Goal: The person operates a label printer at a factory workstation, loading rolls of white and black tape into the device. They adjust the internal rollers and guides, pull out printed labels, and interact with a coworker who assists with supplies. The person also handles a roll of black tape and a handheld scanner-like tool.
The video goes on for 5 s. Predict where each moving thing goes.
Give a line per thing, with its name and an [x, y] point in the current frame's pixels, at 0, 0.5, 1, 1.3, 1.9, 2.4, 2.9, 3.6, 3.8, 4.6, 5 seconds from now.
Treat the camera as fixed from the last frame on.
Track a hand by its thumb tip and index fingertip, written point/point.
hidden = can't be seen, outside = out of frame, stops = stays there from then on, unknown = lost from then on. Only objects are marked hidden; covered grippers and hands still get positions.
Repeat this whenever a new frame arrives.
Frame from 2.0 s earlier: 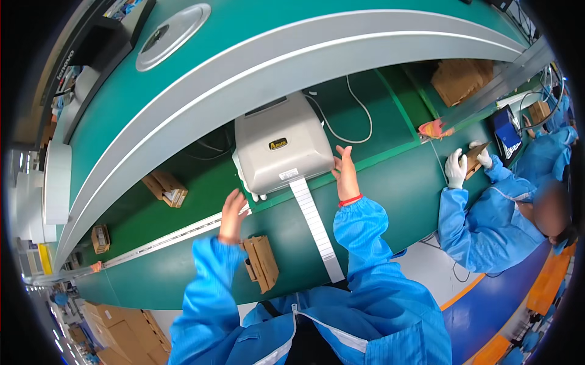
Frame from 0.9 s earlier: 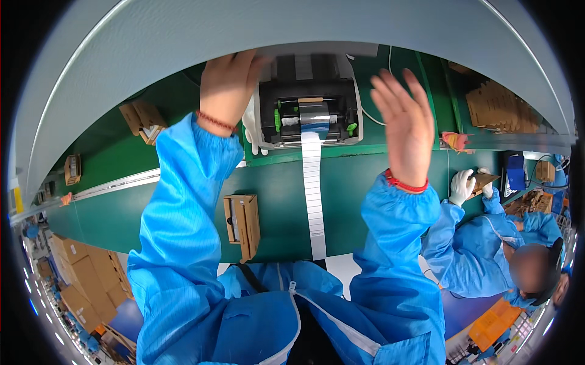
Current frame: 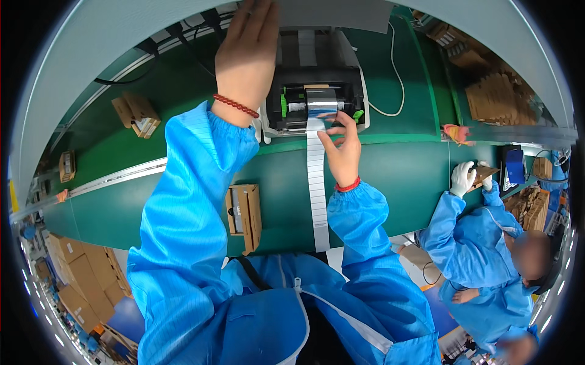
white label printer: [313, 89] [311, 91] [321, 89] [321, 91] [316, 83] [312, 82] [315, 103] [323, 143] stops
left hand: [265, 47]/[269, 20] [273, 39]/[274, 6] [281, 53]/[283, 31] [280, 40]/[284, 28] [264, 22]/outside [270, 30]/[276, 7] [264, 41]/[290, 12] [267, 39]/[298, 14] [284, 40]/[313, 15] [309, 48]/[315, 24] [228, 170]/[222, 152]
right hand: [322, 132]/[336, 113] [318, 129]/[336, 115] [312, 116]/[343, 113] [314, 117]/[343, 116] [350, 156]/[363, 146] [354, 114]/[368, 96] [363, 140]/[373, 120] [367, 188]/[378, 169] [366, 194]/[378, 174] [378, 186]/[387, 166] [391, 174]/[401, 158]

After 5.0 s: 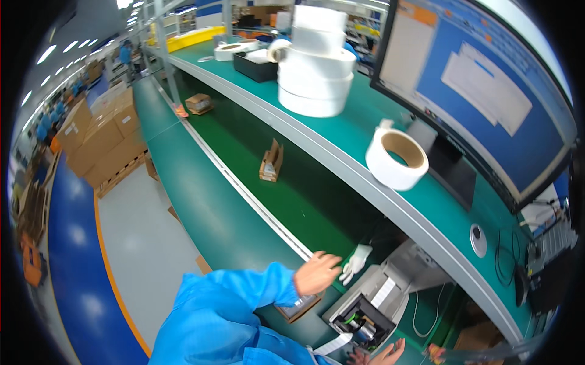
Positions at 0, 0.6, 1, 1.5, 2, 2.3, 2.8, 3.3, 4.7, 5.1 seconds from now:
left hand: [330, 277]/[340, 267] [250, 77]/[250, 69] [245, 90]/[246, 84] [230, 123]/[230, 110] [320, 299]/[332, 297] unknown
right hand: [390, 346]/[400, 342] [387, 319]/[399, 312] [358, 306]/[371, 296] [335, 357]/[347, 355] [344, 336]/[360, 345] [345, 332]/[365, 343] [334, 345]/[356, 354] [324, 351]/[344, 356] [374, 350]/[381, 343] [378, 348]/[383, 342]

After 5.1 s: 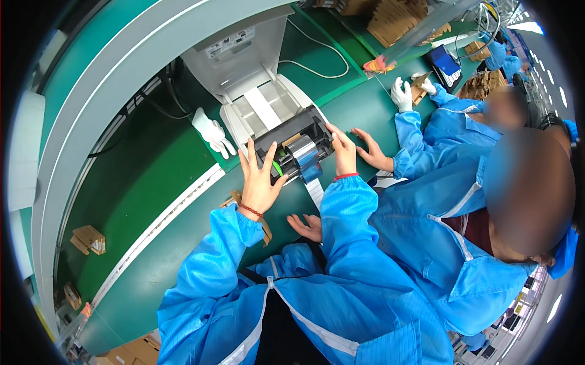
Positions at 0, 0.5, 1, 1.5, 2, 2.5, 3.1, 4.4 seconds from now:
white label printer: [279, 128] [276, 128] [274, 127] [270, 126] [269, 123] [271, 124] [269, 125] [260, 128]
left hand: [282, 178]/[275, 146] [277, 198]/[278, 151] [265, 175]/[270, 150] [263, 167]/[263, 139] [256, 166]/[258, 141] [283, 148]/[274, 140] [247, 188]/[230, 156] [142, 263]/[129, 265]
right hand: [334, 134]/[329, 124] [341, 153]/[344, 143] [334, 150]/[337, 133] [316, 131]/[308, 118] [312, 127]/[305, 117] [314, 127]/[309, 120] [325, 117]/[318, 104] [273, 119]/[270, 102]

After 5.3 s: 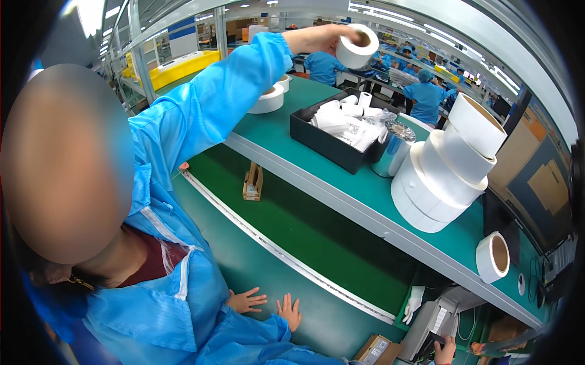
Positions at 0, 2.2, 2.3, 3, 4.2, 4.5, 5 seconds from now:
left hand: [279, 302]/[274, 288] outside outside unknown
right hand: [434, 342]/[443, 336] outside/[443, 360] outside/[441, 362] [431, 353]/[434, 343] [444, 351]/[449, 340] stops

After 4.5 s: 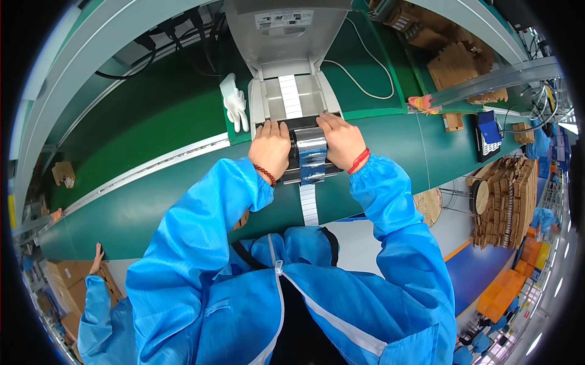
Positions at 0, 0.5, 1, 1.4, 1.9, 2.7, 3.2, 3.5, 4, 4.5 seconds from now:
shiny black ribbon roll: [311, 141] [311, 141] [311, 141] [311, 141] [311, 141] [311, 141] [311, 141] [311, 141] [303, 142] [299, 138]
left hand: [278, 151]/[280, 123] [282, 155]/[279, 123] [277, 165]/[273, 139] [276, 165]/[273, 142] [276, 162]/[277, 140] [285, 158]/[281, 144] [282, 164]/[285, 146] [282, 182]/[272, 151] [281, 188]/[282, 141] [277, 151]/[275, 135]
right hand: [325, 138]/[321, 119] [333, 141]/[324, 122] [334, 153]/[330, 135] [358, 154]/[358, 131] [339, 150]/[334, 135] [335, 146]/[323, 118] [337, 154]/[329, 122] [347, 175]/[357, 156] [340, 166]/[349, 153] [340, 162]/[349, 148]

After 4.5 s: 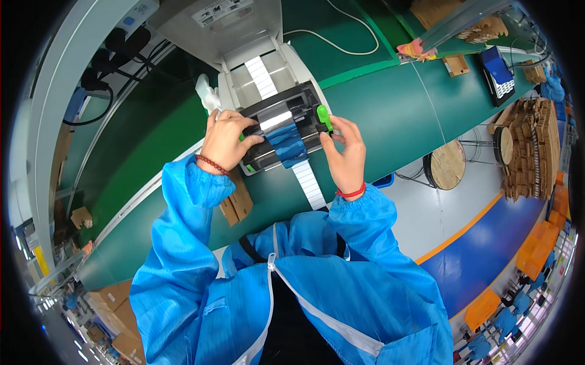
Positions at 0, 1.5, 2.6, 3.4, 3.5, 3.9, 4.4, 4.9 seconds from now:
white label printer: [271, 102] [272, 107] [266, 106] [262, 97] [261, 97] [261, 101] stops
left hand: [255, 140]/[250, 124] [250, 148]/[247, 125] [244, 153]/[242, 124] [250, 144]/[242, 123] [250, 142]/[243, 123] [251, 141]/[242, 115] stops
right hand: [325, 135]/[331, 117] [326, 159]/[334, 135] [285, 164]/[276, 152] [262, 127]/[259, 123] [261, 126]/[258, 123] [262, 126]/[262, 122] [263, 124]/[264, 124] [281, 117]/[271, 89]

